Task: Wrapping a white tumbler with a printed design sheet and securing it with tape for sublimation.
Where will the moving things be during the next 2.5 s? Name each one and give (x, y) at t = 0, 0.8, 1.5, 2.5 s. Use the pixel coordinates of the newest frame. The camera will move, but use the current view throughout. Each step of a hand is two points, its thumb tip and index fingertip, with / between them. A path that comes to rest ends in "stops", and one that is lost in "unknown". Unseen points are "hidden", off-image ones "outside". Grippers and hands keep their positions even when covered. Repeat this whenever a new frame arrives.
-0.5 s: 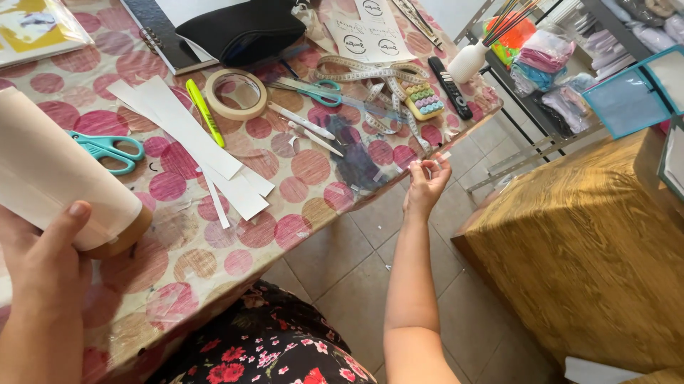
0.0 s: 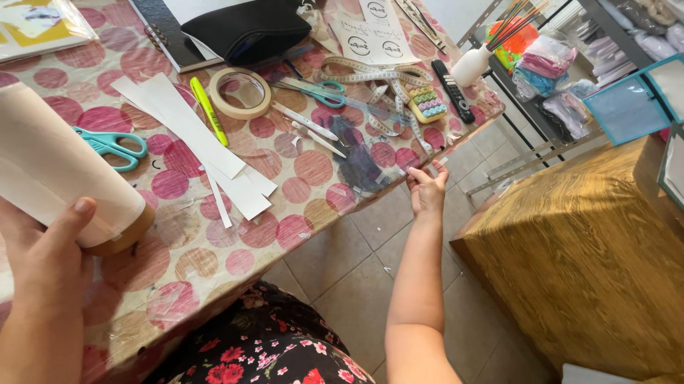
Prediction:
white paper-wrapped tumbler: (66, 173) (37, 168) outside outside
left hand: (86, 201)/(30, 161) (82, 201)/(16, 165) (10, 222)/outside (14, 155)/outside
right hand: (411, 169)/(435, 163) (409, 154)/(411, 169) (247, 162)/(246, 135) (32, 230)/(25, 104)

